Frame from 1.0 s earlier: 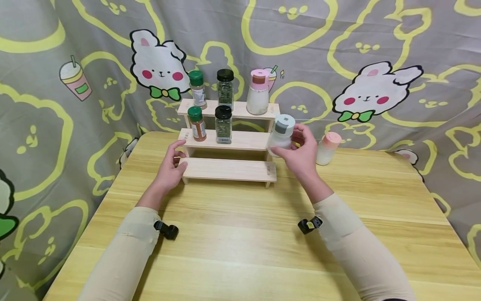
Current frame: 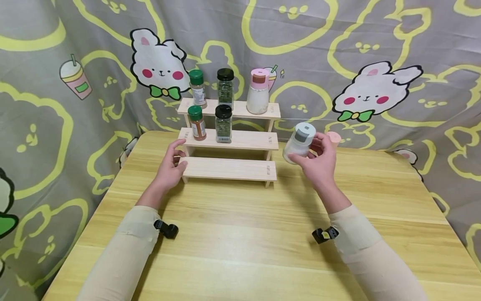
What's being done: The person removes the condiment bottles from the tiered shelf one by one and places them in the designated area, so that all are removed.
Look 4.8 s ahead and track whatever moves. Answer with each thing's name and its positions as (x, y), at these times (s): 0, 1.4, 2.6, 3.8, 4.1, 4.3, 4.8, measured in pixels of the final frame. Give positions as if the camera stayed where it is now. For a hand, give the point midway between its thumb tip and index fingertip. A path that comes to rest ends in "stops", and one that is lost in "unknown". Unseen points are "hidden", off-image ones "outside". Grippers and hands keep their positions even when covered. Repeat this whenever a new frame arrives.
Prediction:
white shaker with pale blue cap: (299, 143) (321, 157) (349, 160) (356, 157) (356, 155) stops
right hand: (300, 144) (321, 158) (351, 161) (358, 157) (358, 154) stops

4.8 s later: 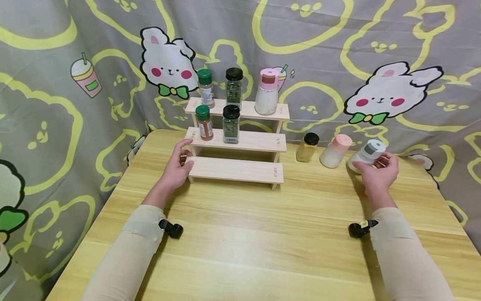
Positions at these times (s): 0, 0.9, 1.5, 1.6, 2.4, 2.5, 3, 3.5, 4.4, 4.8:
right hand: (369, 155) (368, 156) (368, 157) (368, 157) (371, 162) (371, 162) (370, 165) (366, 165) (337, 157) (321, 150)

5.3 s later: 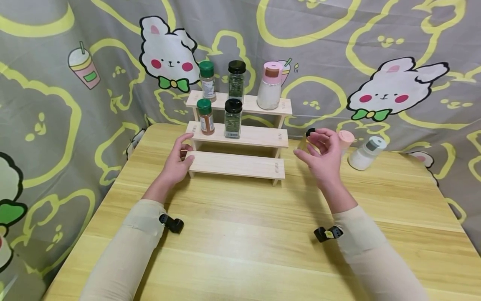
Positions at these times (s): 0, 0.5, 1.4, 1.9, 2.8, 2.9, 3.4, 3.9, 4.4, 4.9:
square green herb jar with black cap: (233, 119) (233, 119) (233, 119) (233, 119) (233, 118) (233, 118) (233, 118) (234, 118) (239, 118) (253, 120)
right hand: (307, 141) (290, 134) (257, 127) (244, 123) (234, 118) (234, 118) (234, 117) (234, 117) (239, 117) (254, 119)

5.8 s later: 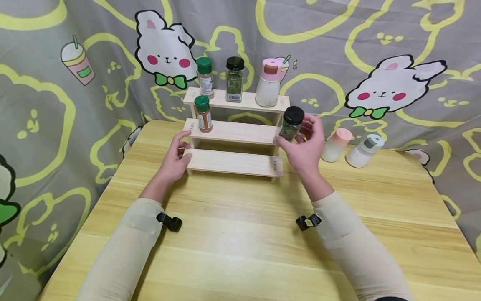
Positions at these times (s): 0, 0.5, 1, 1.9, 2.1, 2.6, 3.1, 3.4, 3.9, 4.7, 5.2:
square green herb jar with black cap: (289, 127) (303, 135) (310, 145) (313, 156) (312, 157) (311, 160) (311, 161) (311, 161) (304, 162) stops
right hand: (289, 127) (301, 134) (309, 144) (312, 155) (313, 157) (311, 161) (311, 161) (312, 161) (315, 156) (318, 144) (315, 134)

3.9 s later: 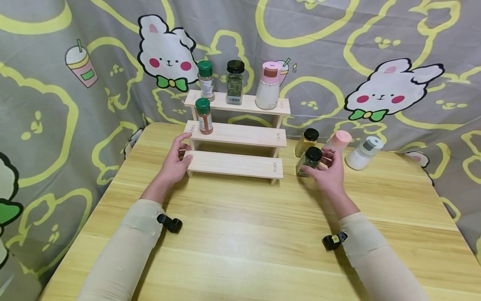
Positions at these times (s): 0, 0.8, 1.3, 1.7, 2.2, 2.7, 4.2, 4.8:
right hand: (315, 158) (318, 146) (315, 136) (309, 130) (288, 130) (271, 130) (227, 120) (209, 113)

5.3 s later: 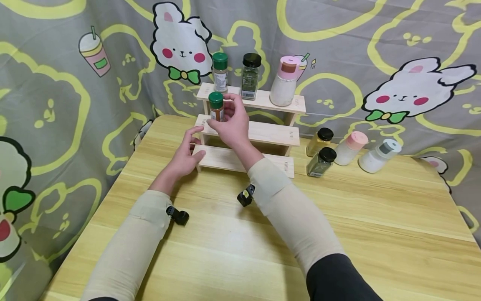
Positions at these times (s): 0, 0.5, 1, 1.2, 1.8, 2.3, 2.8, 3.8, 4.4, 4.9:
red spice bottle with green cap: (216, 110) (216, 109) (216, 109) (217, 108) (226, 106) (245, 106) (266, 107) (311, 115) (338, 124) (362, 136)
right hand: (214, 107) (215, 106) (216, 105) (217, 104) (226, 103) (245, 103) (266, 104) (313, 112) (341, 121) (364, 132)

